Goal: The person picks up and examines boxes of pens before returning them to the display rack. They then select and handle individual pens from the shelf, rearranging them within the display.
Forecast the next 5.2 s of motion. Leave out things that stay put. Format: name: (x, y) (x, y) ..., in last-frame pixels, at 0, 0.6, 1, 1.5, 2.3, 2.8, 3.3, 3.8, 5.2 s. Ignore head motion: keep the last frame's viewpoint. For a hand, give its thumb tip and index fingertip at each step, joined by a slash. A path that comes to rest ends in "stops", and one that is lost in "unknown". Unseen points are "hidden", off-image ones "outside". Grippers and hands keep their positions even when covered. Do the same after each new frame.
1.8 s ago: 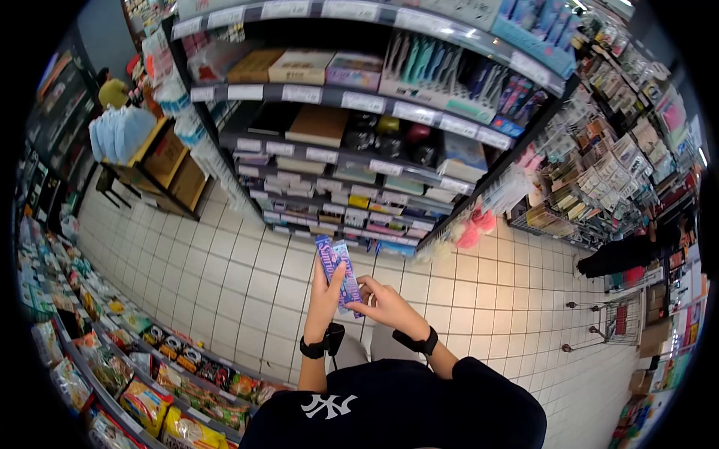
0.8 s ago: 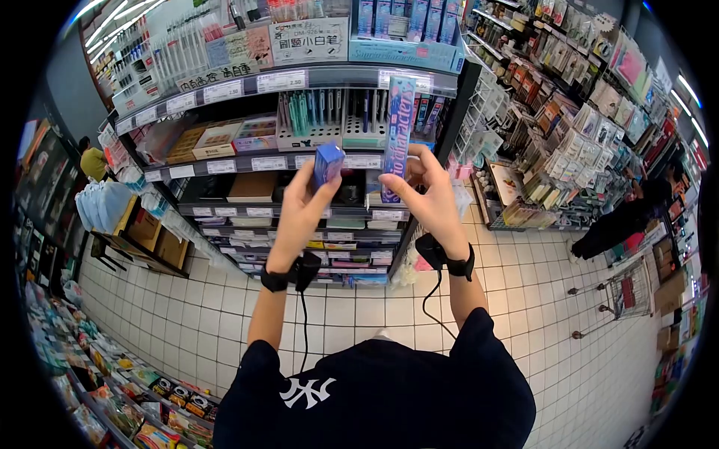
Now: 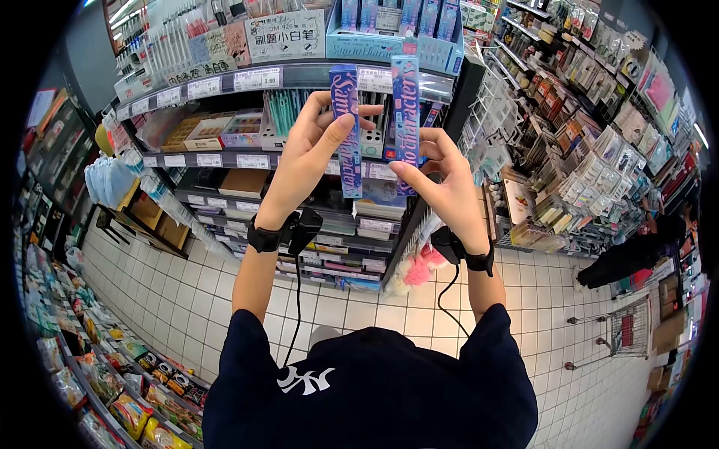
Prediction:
blue-purple Sanrio pen box: (347, 131) (358, 70) (345, 46) (344, 37) (364, 110) (377, 131) (394, 142) (397, 144) (403, 156)
blue-purple Sanrio pen box: (406, 126) (387, 80) (427, 43) (428, 36) (386, 117) (400, 134) (414, 143) (418, 143) (430, 132)
blue-purple Sanrio pen box: (411, 16) (411, 16) (411, 16) (411, 16) (411, 16) (411, 16) (411, 16) (411, 16) outside
left hand: (348, 111)/(355, 95) (360, 54)/(366, 45) (348, 32)/(356, 29) (345, 16)/(347, 16) (374, 116)/(366, 95) (380, 87)/(365, 48) outside outside (328, 15)/(340, 4)
right hand: (393, 163)/(406, 136) (379, 103)/(389, 91) (410, 65)/(419, 55) (417, 50)/(423, 41) (369, 137)/(380, 119) (376, 155)/(382, 141) (393, 163)/(395, 153) (398, 166)/(399, 152) (384, 174)/(388, 163)

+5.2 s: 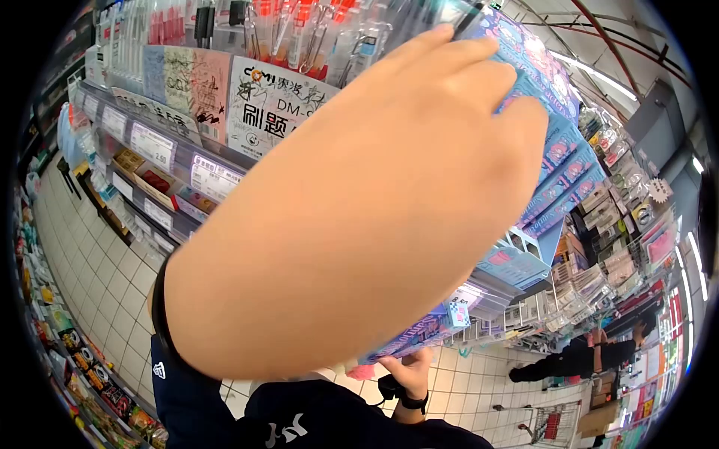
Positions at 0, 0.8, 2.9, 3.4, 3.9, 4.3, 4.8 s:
blue-purple Sanrio pen box: (404, 338) (410, 340) hidden hidden (490, 346) (488, 350) (500, 351)
blue-purple Sanrio pen box: (448, 320) (451, 350) hidden hidden (523, 353) (533, 357) (551, 354)
blue-purple Sanrio pen box: (553, 148) (555, 163) hidden hidden (551, 161) (562, 134) (555, 118)
left hand: (433, 170)/(463, 142) (562, 174)/(591, 149) unknown

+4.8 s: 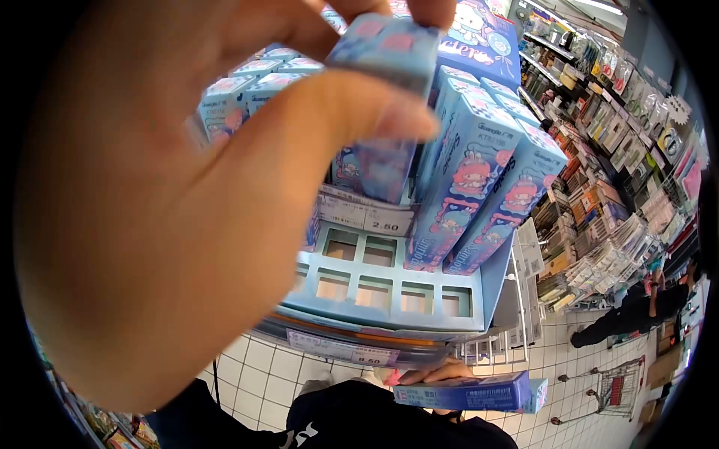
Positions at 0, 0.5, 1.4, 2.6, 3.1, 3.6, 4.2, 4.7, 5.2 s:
blue-purple Sanrio pen box: (463, 394) (462, 399) (460, 395) (442, 387) (429, 383) (428, 385) (412, 387) (359, 405) (173, 399)
blue-purple Sanrio pen box: (532, 396) (530, 404) (531, 397) (479, 392) (467, 386) (464, 390) (448, 391) (405, 396) outside
blue-purple Sanrio pen box: (385, 99) (298, 235) (402, 151) (411, 164) (422, 200) hidden hidden (399, 162) (399, 162)
white and purple 2.50 price tag: (366, 213) (366, 213) (366, 213) (366, 213) (366, 213) (386, 220) (373, 213) (363, 208) (363, 208)
left hand: (342, 96)/(362, 9) (145, 279)/(126, 224) (362, 83)/(364, 30) (427, 116)/(425, 78) (387, 190)/(436, 123) (371, 237)/(377, 200) (338, 440)/(333, 409) (345, 435)/(347, 397) (177, 417)/(114, 353)
right hand: (434, 396)/(420, 379) (437, 396)/(421, 377) (422, 399)/(420, 374) (411, 407)/(408, 389) (398, 410)/(408, 388) (397, 411)/(402, 399) (394, 413)/(403, 400) (359, 427)/(374, 397) outside/(551, 419)

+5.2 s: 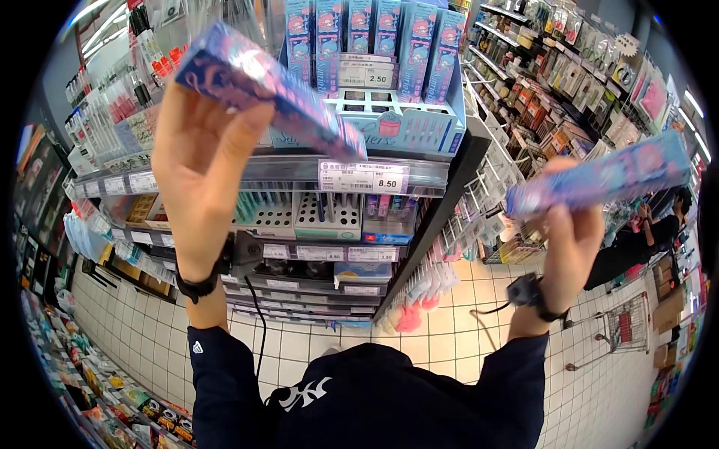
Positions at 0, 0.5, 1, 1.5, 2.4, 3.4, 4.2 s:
blue-purple Sanrio pen box: (270, 92) (315, 51) (328, 95) (327, 92) (310, 93) (297, 80) (258, 119)
blue-purple Sanrio pen box: (598, 180) (508, 55) (511, 53) (493, 59) (477, 48) (465, 46) (464, 44)
left hand: (262, 112)/(238, 57) (309, 78)/(283, 31) (309, 96)/(287, 58) (302, 104)/(278, 61) (294, 100)/(256, 48) (269, 85)/(200, 39) (206, 121)/(150, 93)
right hand: (550, 198)/(547, 161) (476, 83)/(479, 70) (484, 80)/(491, 57) (472, 106)/(469, 72) (468, 78)/(455, 53) (475, 34)/(467, 1) (464, 17)/outside

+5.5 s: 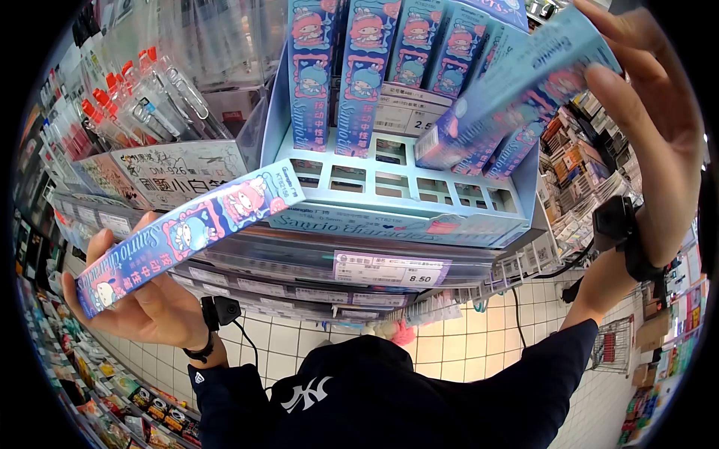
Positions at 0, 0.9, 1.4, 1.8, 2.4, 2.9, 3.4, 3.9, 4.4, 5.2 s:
blue-purple Sanrio pen box: (189, 233) (225, 242) (227, 260) (224, 272) (227, 270) (257, 213) (275, 206) (308, 252) (343, 230) (481, 81)
blue-purple Sanrio pen box: (511, 90) (469, 86) (476, 90) (480, 100) (476, 102) (465, 90) (461, 97) stops
left hand: (126, 278)/(72, 262) (168, 287)/(113, 285) (166, 300)/(114, 300) (151, 313)/(113, 305) (157, 318)/(115, 313) (183, 293)/(156, 257) (218, 279)/(159, 259) (253, 298)/(187, 296) (273, 309)/(217, 294) (281, 292)/(268, 264)
right hand: (571, 37)/outside (504, 19)/(494, 1) (518, 34)/(505, 5) (538, 56)/(523, 20) (546, 52)/(525, 10) (486, 15)/outside (462, 142)/(438, 70) (421, 279)/(408, 189) (469, 306)/(453, 188) unknown

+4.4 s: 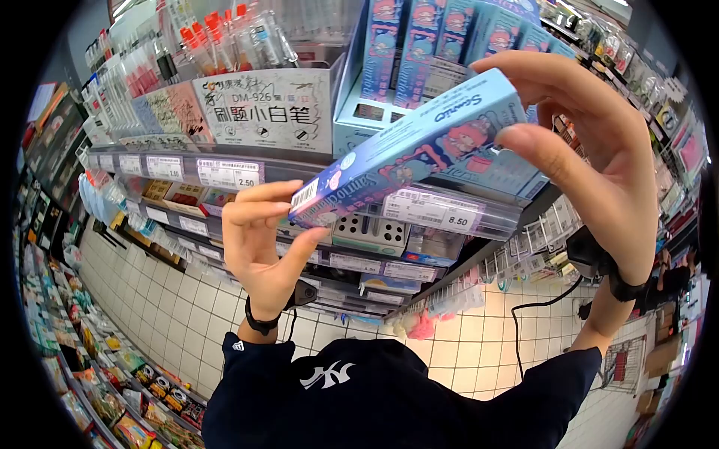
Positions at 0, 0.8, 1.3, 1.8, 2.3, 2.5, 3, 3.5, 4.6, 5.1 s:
blue-purple Sanrio pen box: (407, 148) (499, 39) (479, 25) (478, 48) (478, 54) (470, 51) (464, 54) (457, 55) (458, 49) (458, 49)
left hand: (328, 232)/(280, 204) (335, 222)/(331, 187) (342, 208)/(334, 161) (346, 209)/(331, 162) (349, 207)/(330, 163) (346, 207)/(325, 162) (342, 201)/(326, 170) stops
right hand: (511, 148)/(490, 72) outside outside (502, 4)/outside (487, 17)/outside (475, 14)/outside (488, 15)/outside (486, 19)/outside (540, 14)/outside (583, 55)/(561, 23)

